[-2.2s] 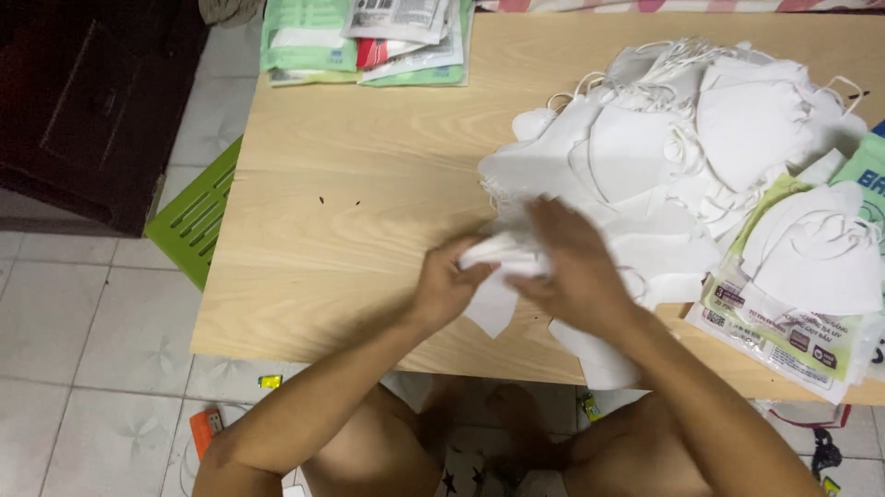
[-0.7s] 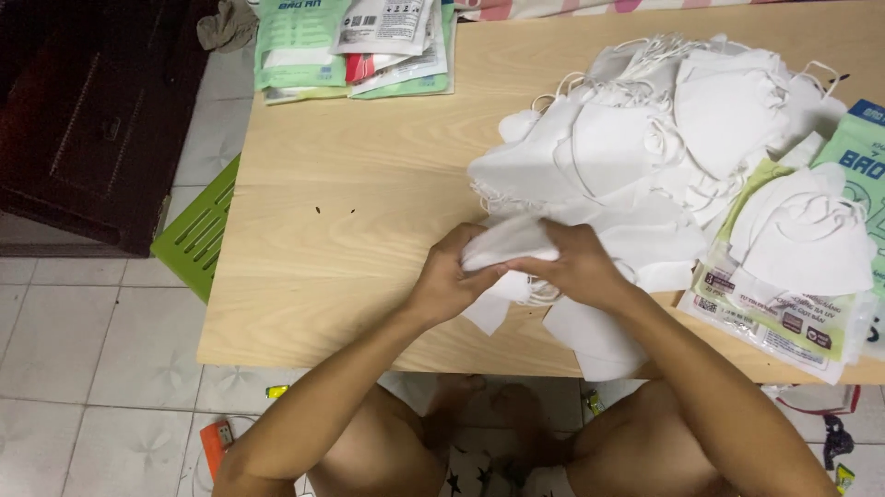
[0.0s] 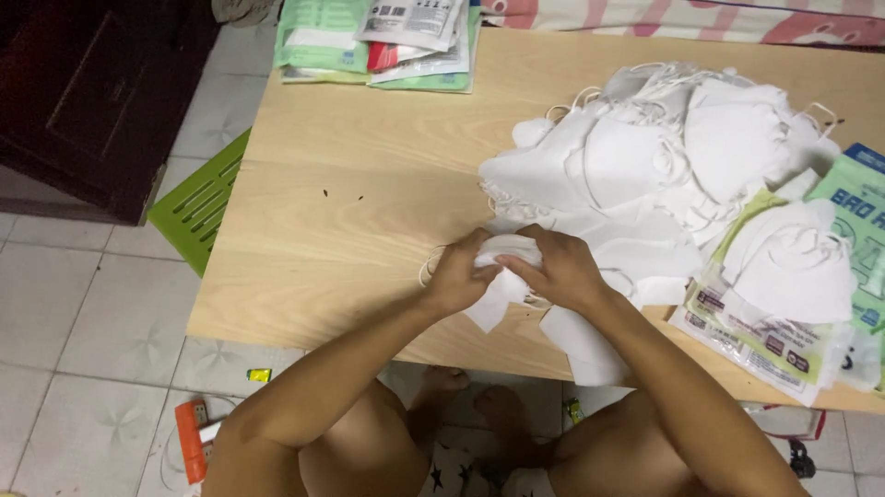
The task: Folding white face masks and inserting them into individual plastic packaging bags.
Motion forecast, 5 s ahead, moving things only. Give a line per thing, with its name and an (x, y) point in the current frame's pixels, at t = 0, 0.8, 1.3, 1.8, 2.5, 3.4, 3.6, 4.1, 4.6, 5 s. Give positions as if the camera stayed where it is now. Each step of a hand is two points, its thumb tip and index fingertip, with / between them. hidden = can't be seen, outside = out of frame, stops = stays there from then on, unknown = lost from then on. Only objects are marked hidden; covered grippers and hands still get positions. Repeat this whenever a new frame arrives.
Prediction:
stack of folded white face masks: (507, 253) (539, 239) (508, 235) (497, 262) (500, 258) (528, 236) (539, 228) (506, 236) (477, 299) (481, 308)
left hand: (503, 264)/(502, 240) (516, 141)/(531, 149) (519, 219)/(492, 173) (509, 212)/(487, 225) (511, 213)/(484, 222) (511, 246)/(510, 208) (500, 246)/(501, 209) (489, 189)/(497, 175) (494, 227)/(489, 252) (497, 232)/(493, 261)
right hand: (504, 255)/(519, 238) (528, 257)/(538, 239) (515, 267)/(532, 267) (494, 287)/(513, 292) (501, 280)/(507, 278) (548, 230)/(546, 230) (565, 224)/(565, 220) (506, 242)/(523, 222) (484, 303)/(487, 265) (526, 273)/(509, 266)

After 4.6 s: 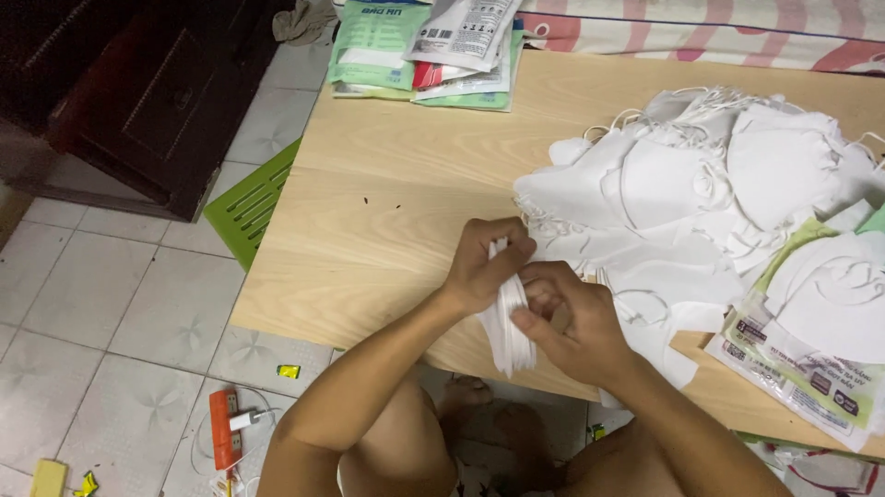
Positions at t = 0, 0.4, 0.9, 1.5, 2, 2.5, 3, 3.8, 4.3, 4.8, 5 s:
stack of folded white face masks: (507, 311) (511, 319) (517, 320) (511, 322) (516, 326) (517, 330) (511, 332) (508, 333) (515, 343) stops
left hand: (528, 242)/(522, 265) (532, 246)/(526, 274) (533, 248)/(533, 277) (524, 247)/(526, 278) (530, 244)/(532, 274) (525, 243)/(535, 274) (527, 246)/(506, 273) (526, 254)/(513, 280) (549, 282)/(528, 299) stops
right hand: (515, 314)/(519, 278) (557, 288)/(540, 281) (534, 330)/(527, 303) (544, 309)/(547, 302) (545, 319)/(525, 313) (520, 337)/(532, 317) (554, 316)/(546, 303) (561, 306)/(545, 288) (541, 344)/(536, 318) (548, 320)/(534, 311) (537, 317)/(546, 312)

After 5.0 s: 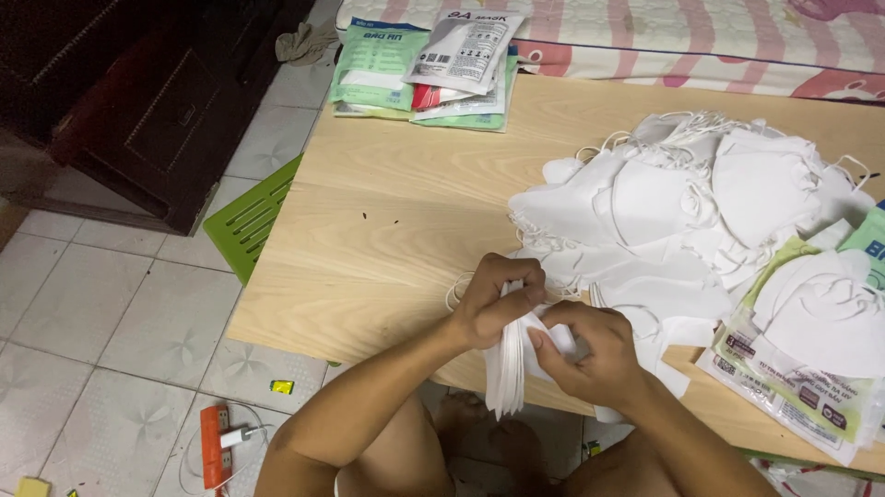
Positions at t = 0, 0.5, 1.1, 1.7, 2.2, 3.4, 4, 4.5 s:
left hand: (541, 290)/(528, 307) (542, 284)/(524, 300) (537, 278)/(531, 303) (532, 271)/(529, 300) (532, 276)/(526, 301) (530, 287)/(521, 303) stops
right hand: (534, 330)/(543, 324) (533, 353)/(530, 328) (534, 343)/(537, 331) (553, 334)/(533, 340) (525, 352)/(528, 339) (536, 348)/(530, 343) (529, 345)/(550, 351) (523, 372)/(547, 355)

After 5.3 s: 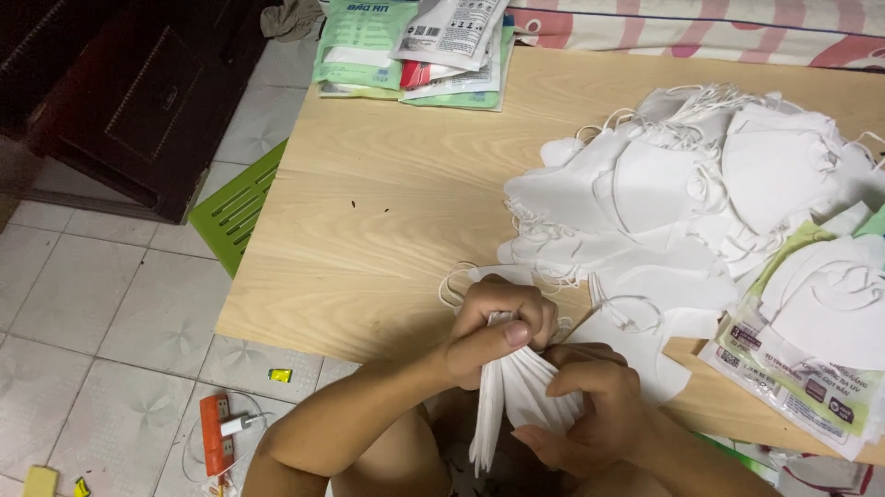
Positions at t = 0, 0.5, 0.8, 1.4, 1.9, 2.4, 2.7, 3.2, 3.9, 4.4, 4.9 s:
stack of folded white face masks: (512, 384) (513, 385) (511, 386) (509, 388) (507, 389) (507, 360) (508, 356) (509, 356) (505, 354) stops
left hand: (529, 328)/(517, 344) (529, 328)/(514, 343) (531, 328)/(515, 343) (528, 333)/(515, 346) (527, 335)/(516, 347) (525, 299)/(521, 314) (523, 287)/(511, 307) (522, 294)/(515, 308) (521, 291)/(515, 304) stops
right hand: (521, 426)/(553, 391) (522, 428)/(550, 382) (517, 431)/(552, 382) (528, 414)/(553, 385) (536, 404)/(557, 377) (542, 363)/(516, 358) (509, 380)/(516, 353) (526, 363)/(537, 354) (530, 367)/(513, 356) (517, 363)/(515, 360) (548, 356)/(512, 361)

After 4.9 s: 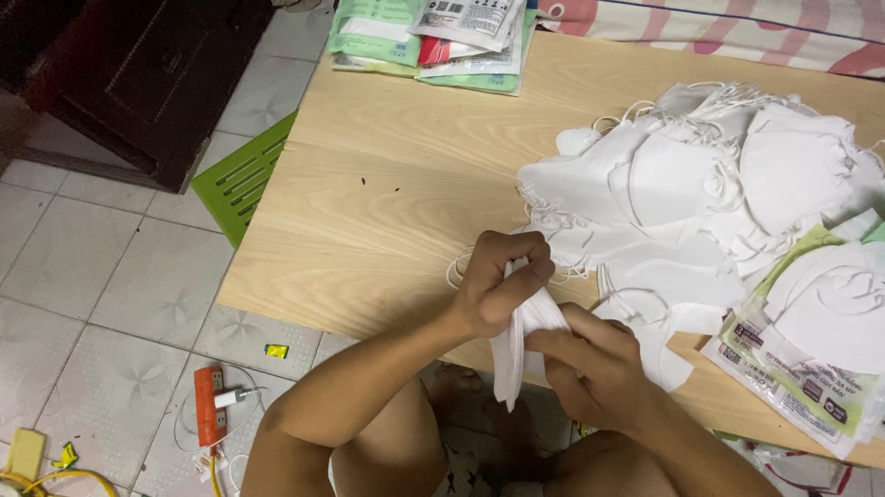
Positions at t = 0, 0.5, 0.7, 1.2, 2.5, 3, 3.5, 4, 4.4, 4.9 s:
stack of folded white face masks: (521, 331) (523, 332) (525, 331) (521, 328) (527, 312) (565, 263) (591, 241) (561, 280) (557, 306) (502, 306)
left hand: (544, 270)/(532, 287) (552, 265)/(530, 286) (552, 265)/(530, 285) (542, 272)/(539, 286) (525, 242)/(537, 264) (555, 261)/(554, 234) (539, 253)/(540, 228) (565, 219)/(560, 243) (560, 245)/(539, 269) (519, 244)/(514, 253)
right hand: (565, 341)/(529, 343) (541, 345)/(535, 345) (533, 341)/(545, 355) (547, 349)/(526, 341) (551, 334)/(524, 323) (594, 276)/(621, 232) (604, 235)/(606, 244) (552, 298)/(570, 287) (541, 339)/(555, 324) (507, 320)/(509, 295)

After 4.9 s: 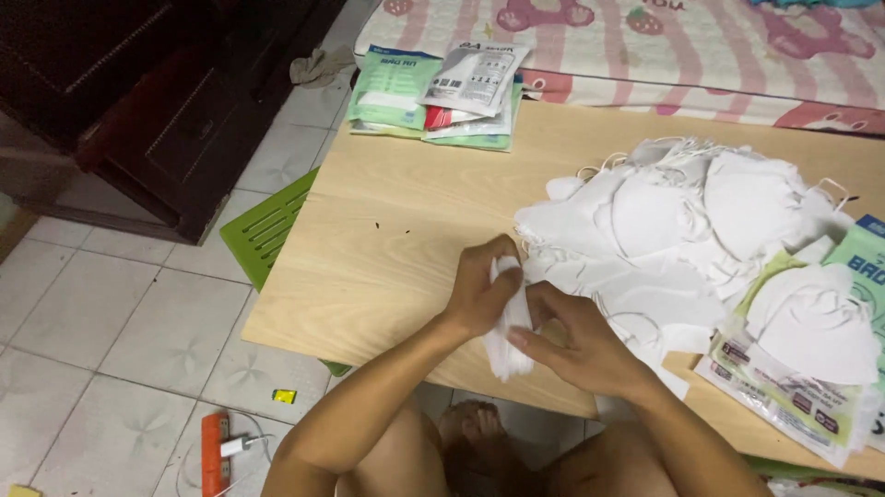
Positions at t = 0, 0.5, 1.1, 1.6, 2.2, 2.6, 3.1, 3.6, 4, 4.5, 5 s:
stack of folded white face masks: (509, 320) (524, 328) (526, 335) (524, 335) (524, 334) (525, 333) stops
left hand: (520, 266)/(517, 275) (534, 277)/(535, 284) (543, 288)/(539, 293) (538, 284)/(533, 289) stops
right hand: (514, 331)/(515, 311) (560, 311)/(556, 309) (546, 333)/(551, 325) (562, 332)/(544, 334) (541, 337)/(545, 336) (552, 332)/(555, 324) (529, 345)/(536, 330) (530, 346)/(536, 332) (541, 342)/(551, 333) (549, 338)/(538, 333) (530, 345)/(540, 333)

